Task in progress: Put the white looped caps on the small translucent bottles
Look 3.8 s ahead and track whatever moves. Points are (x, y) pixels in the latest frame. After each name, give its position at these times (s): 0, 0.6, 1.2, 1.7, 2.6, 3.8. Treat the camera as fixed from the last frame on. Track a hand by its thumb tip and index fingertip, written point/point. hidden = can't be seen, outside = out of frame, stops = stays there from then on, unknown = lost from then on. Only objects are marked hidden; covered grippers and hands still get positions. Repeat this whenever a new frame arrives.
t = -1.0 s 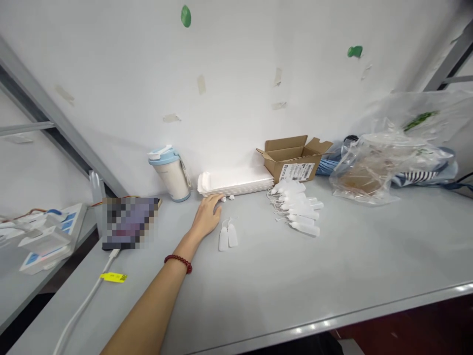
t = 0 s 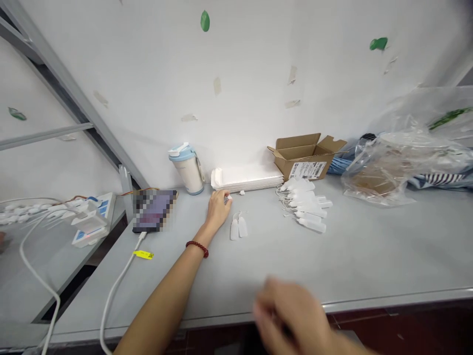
small translucent bottle: (242, 227) (251, 219) (260, 206) (258, 207) (265, 206) (263, 203)
white looped cap: (229, 197) (236, 194) (254, 199) (255, 205) stops
left hand: (230, 199)/(232, 194) (236, 196)/(237, 193) (254, 202)/(252, 199) (254, 207)/(254, 205) (259, 205)/(256, 214) (257, 198)/(256, 214)

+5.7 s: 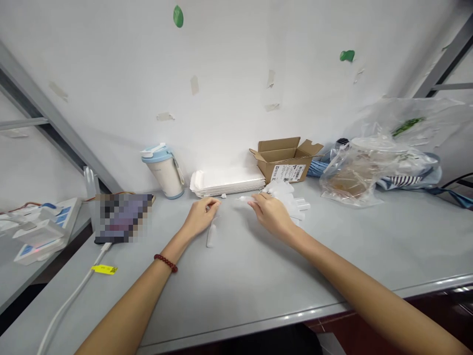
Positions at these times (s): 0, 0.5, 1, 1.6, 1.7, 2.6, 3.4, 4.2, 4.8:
small translucent bottle: (250, 200) (253, 208) (255, 212) stops
small translucent bottle: (211, 237) (211, 237) (217, 230) (222, 224) (228, 215) (241, 211) (243, 211) stops
white looped cap: (242, 198) (247, 204) stops
white looped cap: (223, 195) (224, 194) (224, 196) hidden hidden (229, 205) (235, 210) stops
left hand: (222, 203)/(224, 206) (220, 202)/(226, 196) (225, 202)/(229, 198) (220, 205)/(226, 201) (219, 205)/(224, 203) (236, 209)/(234, 203) (240, 211)/(241, 211) (237, 207)/(238, 215) (238, 209)/(238, 209)
right hand: (250, 202)/(251, 207) (255, 208)/(257, 210) (204, 267)/(202, 239) (221, 238)/(222, 235) (230, 229)/(227, 226) (247, 218)/(240, 218) (244, 209)/(246, 210) stops

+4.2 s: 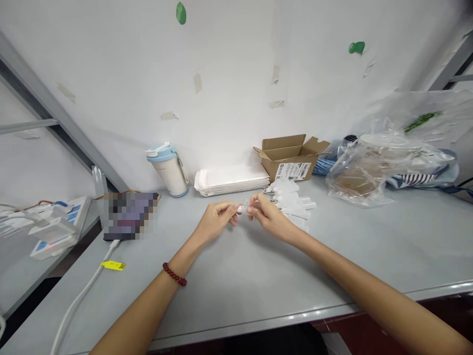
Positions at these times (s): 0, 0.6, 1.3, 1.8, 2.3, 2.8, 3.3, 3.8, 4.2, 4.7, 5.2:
small translucent bottle: (248, 207) (248, 206) (250, 210) (248, 205) (249, 206) (250, 207) (251, 205) (258, 196) (255, 197) (256, 198) (256, 201)
white looped cap: (240, 209) (240, 208) (244, 211) (238, 209) (241, 210) (242, 210) (244, 206) (251, 198) (249, 201) stops
right hand: (249, 208)/(251, 208) (249, 207)/(251, 207) (246, 200)/(254, 210) (247, 205)/(248, 204) (250, 201)/(251, 207) (251, 200)/(254, 208) (253, 196)/(258, 207) (262, 187)/(265, 197) (258, 190)/(263, 202) (259, 189)/(265, 202) (257, 193)/(263, 205)

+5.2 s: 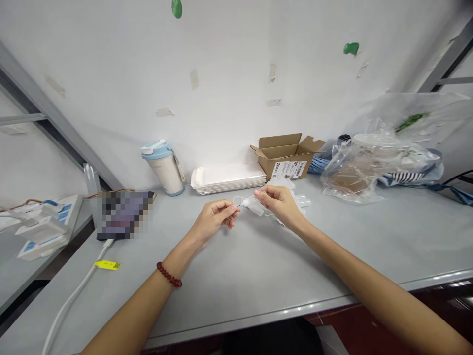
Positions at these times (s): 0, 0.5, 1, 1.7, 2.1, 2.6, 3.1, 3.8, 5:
small translucent bottle: (256, 209) hidden hidden (251, 209) (246, 207) (248, 205) (250, 201) (250, 200) (249, 204)
small translucent bottle: (253, 199) (250, 207) (248, 202) (217, 196) stops
white looped cap: (246, 202) (243, 210) (241, 202) (209, 199) stops
left hand: (240, 206)/(239, 214) (241, 213)/(238, 222) (235, 202)/(237, 212) (207, 202)/(205, 206) (225, 212)/(229, 205) (239, 217)/(237, 223) (241, 216)/(238, 221) (238, 212)/(237, 208) (239, 210)/(237, 218)
right hand: (254, 191)/(260, 202) (249, 199)/(254, 209) (248, 197)/(251, 208) (254, 215)/(253, 209) (251, 204)/(249, 207) (252, 195)/(261, 209) (254, 191)/(262, 206) (255, 189)/(264, 205) (252, 193)/(262, 208)

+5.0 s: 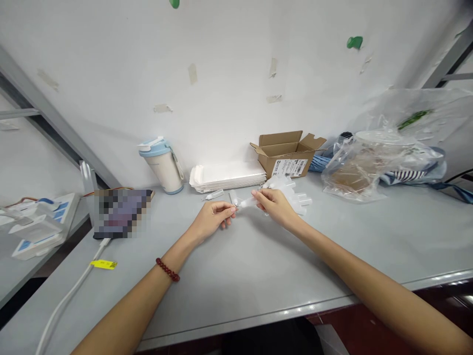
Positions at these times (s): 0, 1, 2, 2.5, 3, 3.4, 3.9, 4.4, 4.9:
small translucent bottle: (248, 202) (234, 213) (240, 206) (242, 203) (242, 203) (243, 202) (243, 203) stops
white looped cap: (243, 204) (224, 210) (235, 204) (237, 203) (238, 203) (238, 201) (238, 202) stops
left hand: (238, 209)/(236, 216) (220, 210)/(218, 220) (209, 202)/(210, 197) (215, 196)/(216, 202) (229, 200)/(229, 203) (229, 202)/(228, 202) (228, 202)/(228, 199) (230, 203)/(229, 205) (230, 203)/(229, 206)
right hand: (252, 191)/(262, 207) (239, 202)/(238, 198) (243, 203)/(235, 200) (245, 206)/(238, 203) (245, 206)/(237, 202) (243, 203)/(237, 203) (243, 203)/(238, 208) stops

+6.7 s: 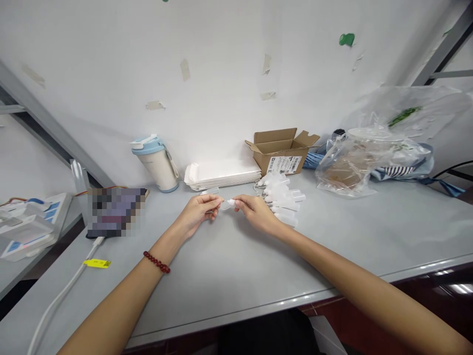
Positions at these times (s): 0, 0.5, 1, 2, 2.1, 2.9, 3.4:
small translucent bottle: (235, 202) (235, 206) (233, 205) (214, 198) stops
white looped cap: (231, 201) (231, 205) (228, 205) (206, 200) (206, 200) (202, 201) hidden
small translucent bottle with white cap: hidden hidden hidden hidden hidden (260, 182) (244, 189)
left hand: (224, 200)/(223, 204) (229, 205)/(227, 208) (230, 208)/(228, 205) (206, 202)/(203, 207) (205, 202)/(202, 207) (200, 202)/(196, 208) (212, 204)/(215, 196)
right hand: (237, 201)/(230, 207) (237, 204)/(233, 214) (236, 202)/(231, 210) (265, 181)/(259, 173) (267, 179)/(260, 172) (270, 181)/(260, 178) (256, 186)/(249, 183)

